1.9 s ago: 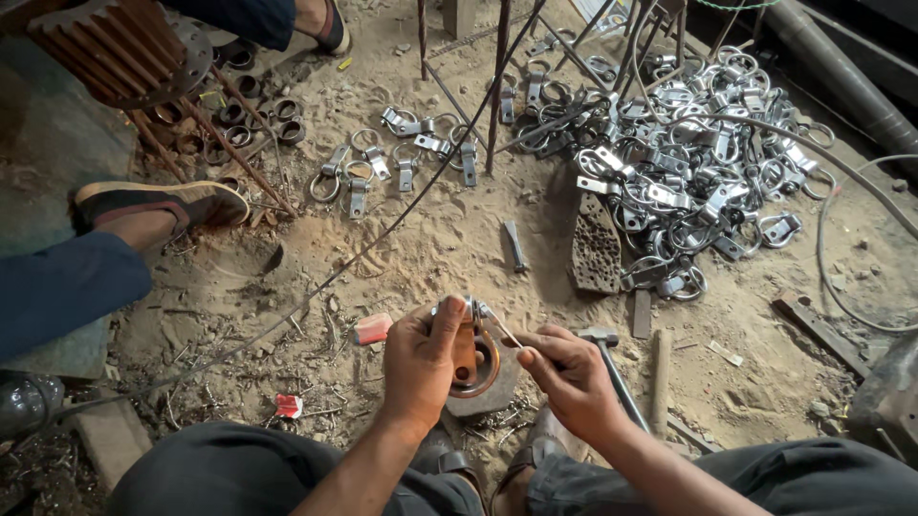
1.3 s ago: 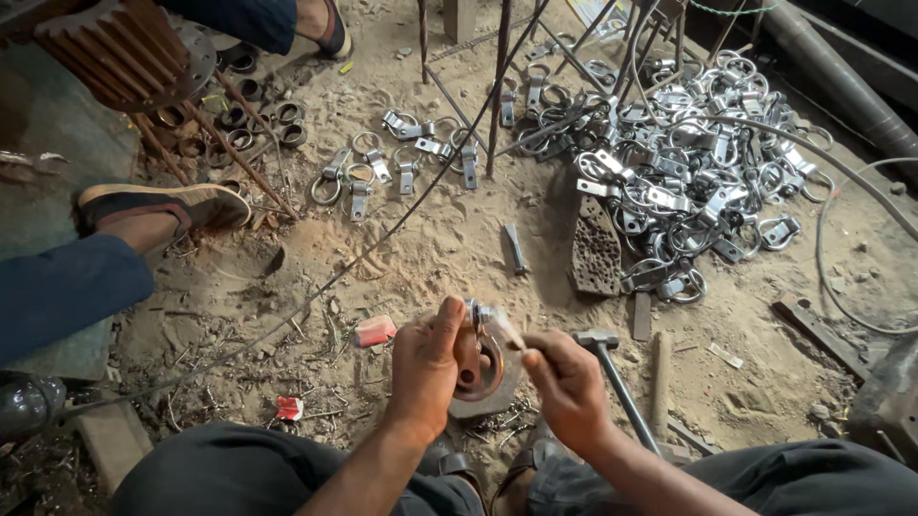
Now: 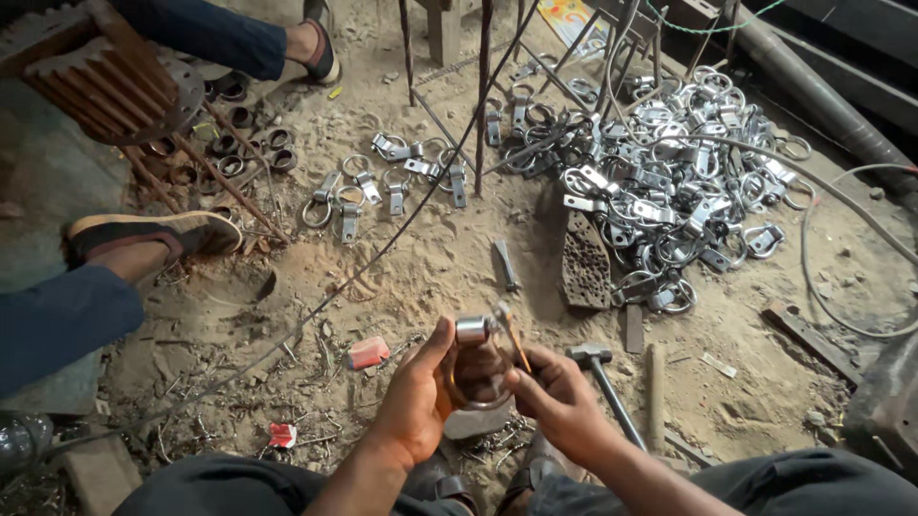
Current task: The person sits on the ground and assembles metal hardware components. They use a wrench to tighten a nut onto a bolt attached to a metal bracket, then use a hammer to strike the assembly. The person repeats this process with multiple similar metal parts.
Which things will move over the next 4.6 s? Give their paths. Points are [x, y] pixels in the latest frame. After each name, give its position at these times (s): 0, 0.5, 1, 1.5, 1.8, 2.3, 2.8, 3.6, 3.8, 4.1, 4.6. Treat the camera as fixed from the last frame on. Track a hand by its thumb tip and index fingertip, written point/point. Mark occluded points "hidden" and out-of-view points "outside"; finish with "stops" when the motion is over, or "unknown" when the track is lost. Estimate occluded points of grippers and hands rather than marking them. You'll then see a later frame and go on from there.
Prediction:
small open-end wrench: [515, 341] [507, 342] [510, 336] [512, 335] [520, 341] [537, 322] [517, 341] [487, 352] [576, 281] [505, 356] [542, 314]
chrome ring with bolted bracket: [476, 351] [468, 341] [474, 366] [471, 359] [463, 349] [466, 349] [479, 345] [459, 334] [457, 332] [455, 328] [478, 349]
left hand: [441, 328]/[479, 343] [458, 334]/[479, 338] [465, 354]/[474, 330] [474, 351]/[476, 334] [471, 344]/[466, 326] [473, 355]/[469, 328] [472, 361]/[469, 347] [448, 340]/[445, 345] [447, 344]/[449, 352] [441, 343]/[447, 348] [433, 343]/[467, 354]
right hand: [507, 374]/[494, 366] [502, 376]/[493, 371] [506, 366]/[497, 377] [510, 369]/[500, 372] [525, 362]/[516, 351] [517, 372]/[514, 362] [498, 383]/[494, 363] [508, 375]/[496, 387] [551, 367]/[532, 372] [516, 378]/[504, 385] [535, 345]/[519, 340]

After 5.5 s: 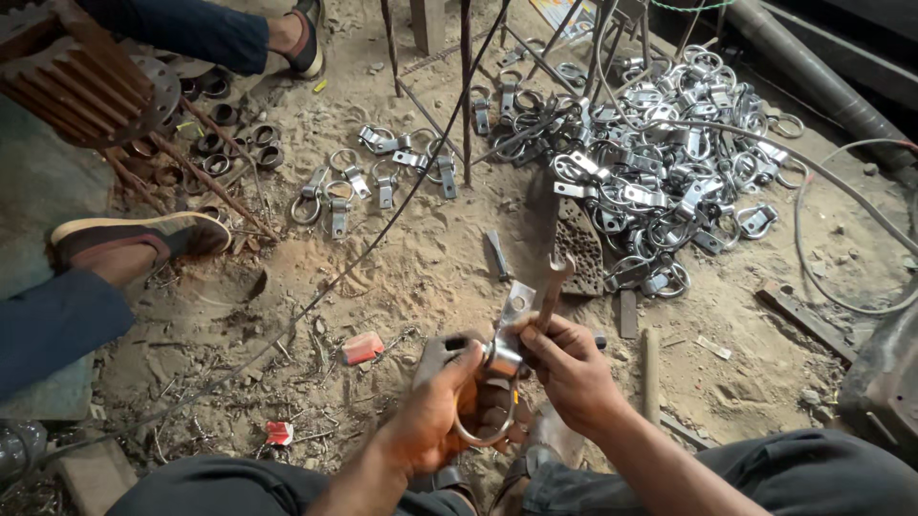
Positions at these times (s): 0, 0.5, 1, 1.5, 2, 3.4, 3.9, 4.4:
small open-end wrench: [552, 294] [533, 301] [505, 338] [507, 345] [503, 350] [498, 342] [509, 329] [515, 317]
chrome ring with bolted bracket: [502, 358] [462, 347] [456, 355] [459, 357] [465, 353] [444, 360] [463, 346] [462, 337]
left hand: [471, 338]/[502, 355] [427, 320]/[471, 325] [463, 339]/[474, 352] [470, 347]/[472, 331] [480, 351]/[474, 324] [424, 323]/[458, 359] [438, 327]/[415, 306] [462, 343]/[447, 314]
right hand: [529, 329]/[515, 332] [541, 327]/[515, 337] [516, 348]/[510, 331] [516, 353]/[508, 338] [510, 360]/[493, 360] [488, 372]/[477, 375] [499, 358]/[485, 359] [494, 356]/[491, 342]

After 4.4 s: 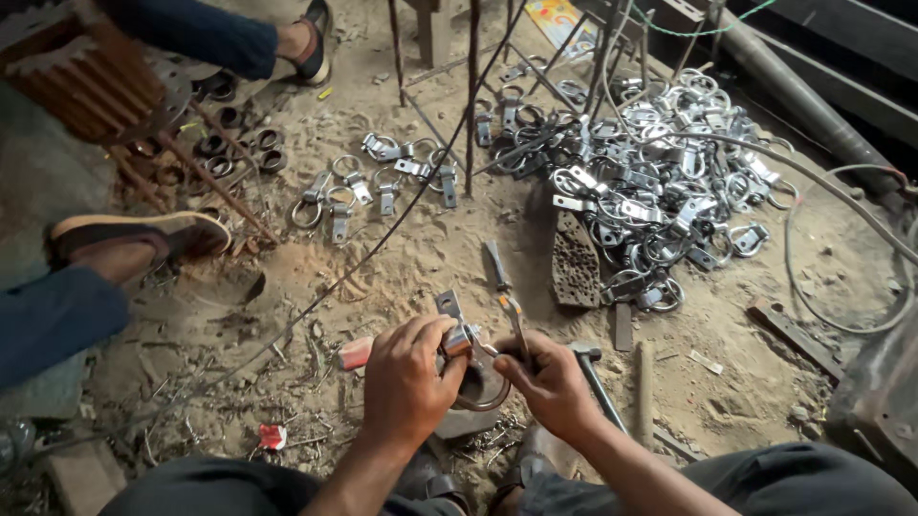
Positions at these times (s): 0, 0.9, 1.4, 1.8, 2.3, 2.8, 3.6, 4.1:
small open-end wrench: [516, 327] [504, 336] [525, 325] [525, 315] [530, 311] [526, 320] [511, 339] [505, 342]
left hand: [465, 351]/[451, 321] [473, 364]/[460, 347] [457, 330]/[468, 345] [464, 339]/[440, 297] [465, 342]/[463, 311] [471, 343]/[483, 341] [481, 356]/[483, 349] [488, 356]/[486, 342]
right hand: [495, 365]/[492, 351] [494, 367]/[490, 360] [516, 357]/[507, 363] [516, 346]/[507, 353] [525, 339]/[517, 350] [519, 349]/[508, 357] [513, 349]/[514, 346] [508, 352]/[504, 373]

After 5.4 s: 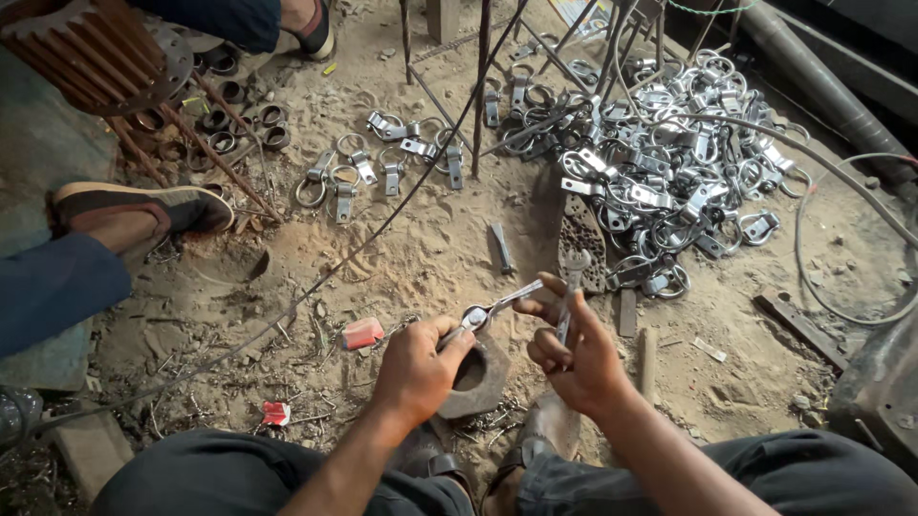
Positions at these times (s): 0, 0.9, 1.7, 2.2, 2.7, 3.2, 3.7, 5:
small open-end wrench: [569, 294] [518, 317] [568, 291] [498, 386] [671, 266] [583, 272] [564, 277] [541, 321]
chrome ring with bolted bracket: [478, 317] [493, 343] [489, 328] [481, 351] hidden hidden hidden hidden
left hand: [468, 336]/[462, 344] [484, 354]/[481, 367] [475, 326]/[481, 337] [446, 317]/[436, 300] [448, 323]/[448, 313] [456, 324]/[455, 316] [465, 323]/[460, 321] [355, 212]/[338, 188]
right hand: [584, 290]/[545, 281] [540, 315]/[494, 325] [529, 327]/[534, 291] [491, 384]/[492, 377] [637, 266]/[628, 271] [565, 294]/[558, 290] [549, 300]/[541, 293] [528, 342]/[519, 336]

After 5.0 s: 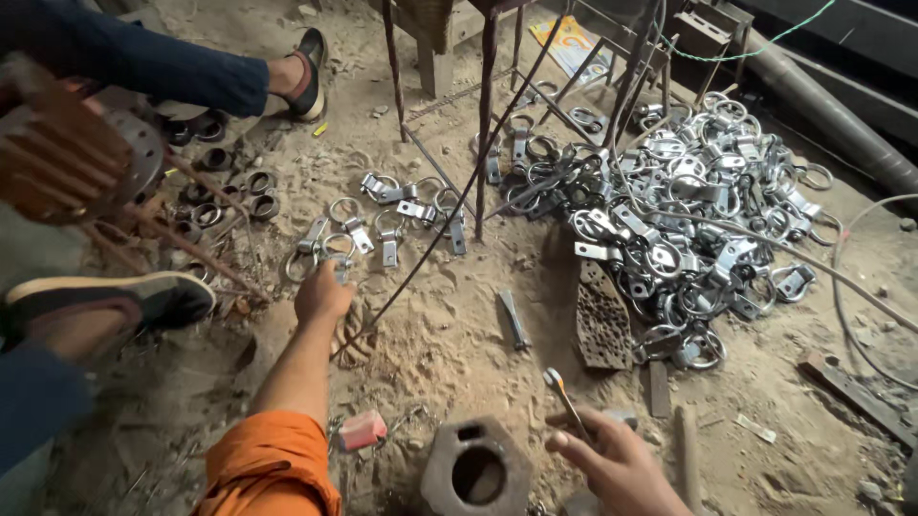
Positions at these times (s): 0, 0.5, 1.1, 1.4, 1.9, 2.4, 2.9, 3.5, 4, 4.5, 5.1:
small open-end wrench: [569, 406] [574, 426] [576, 425] [567, 416] [561, 380] [564, 409] [529, 416] [454, 443] [476, 451] [472, 482] [497, 451]
chrome ring with bolted bracket: [339, 258] [337, 256] [336, 255] [326, 237] [446, 375] [454, 427] [468, 397] [396, 424] [420, 432] [431, 454] [415, 457]
left hand: [355, 280]/[337, 255] [340, 263]/[339, 251] [353, 267]/[332, 247] [350, 240]/[328, 218] [445, 357]/[433, 336] [455, 403]/[445, 395] [451, 362]/[461, 386] [393, 396]/[401, 397] [403, 386]/[423, 395] [378, 382]/[411, 373] [380, 375]/[401, 411]
right hand: [557, 435]/[545, 422] [565, 458]/[559, 445] [566, 453]/[561, 441] [559, 445]/[552, 431] [556, 432]/[546, 420] [550, 461]/[550, 428] [526, 460]/[529, 427] [459, 461]/[451, 435] [484, 471]/[473, 448] [477, 508]/[466, 484] [488, 468]/[495, 468]

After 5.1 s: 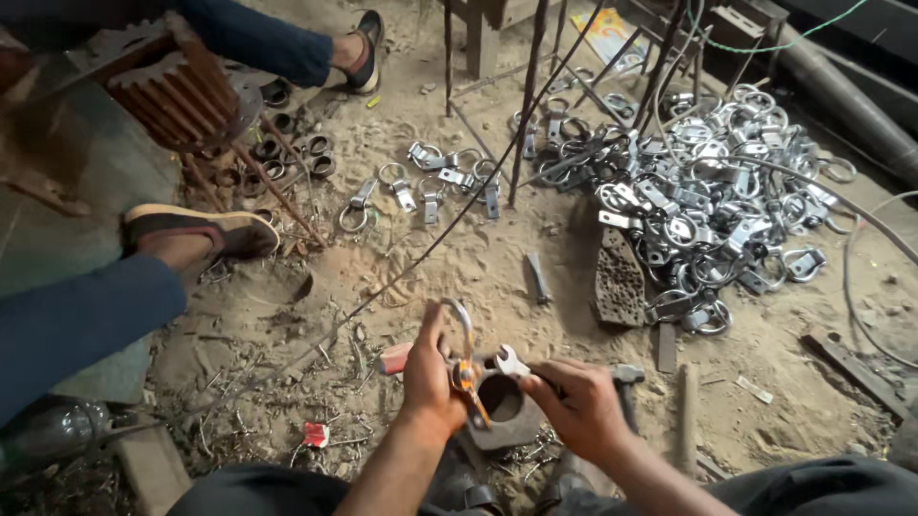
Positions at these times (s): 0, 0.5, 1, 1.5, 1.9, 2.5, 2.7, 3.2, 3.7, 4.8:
small open-end wrench: [529, 374] [498, 398] [496, 390] [525, 385] [529, 400] [498, 402] [495, 398] [511, 402] [538, 370] [517, 399]
chrome ring with bolted bracket: [463, 364] [465, 358] [465, 358] [496, 388] [490, 384] [469, 364] [466, 365] [482, 380] [472, 372] [482, 379]
left hand: [433, 302]/[448, 336] [430, 321]/[450, 355] [420, 312]/[445, 337] [467, 321]/[473, 369] [476, 314]/[481, 352] [423, 328]/[446, 362] [419, 320]/[442, 356] [444, 320]/[454, 360] [429, 318]/[447, 357] [454, 318]/[466, 346]
right hand: [521, 387]/[526, 389] [507, 408]/[496, 436] [505, 402]/[514, 415] [511, 420]/[535, 415] [524, 412]/[560, 396] [514, 413]/[515, 454] [500, 404]/[510, 446] [508, 411]/[531, 413] [539, 374]/[550, 395] [516, 399]/[534, 404]

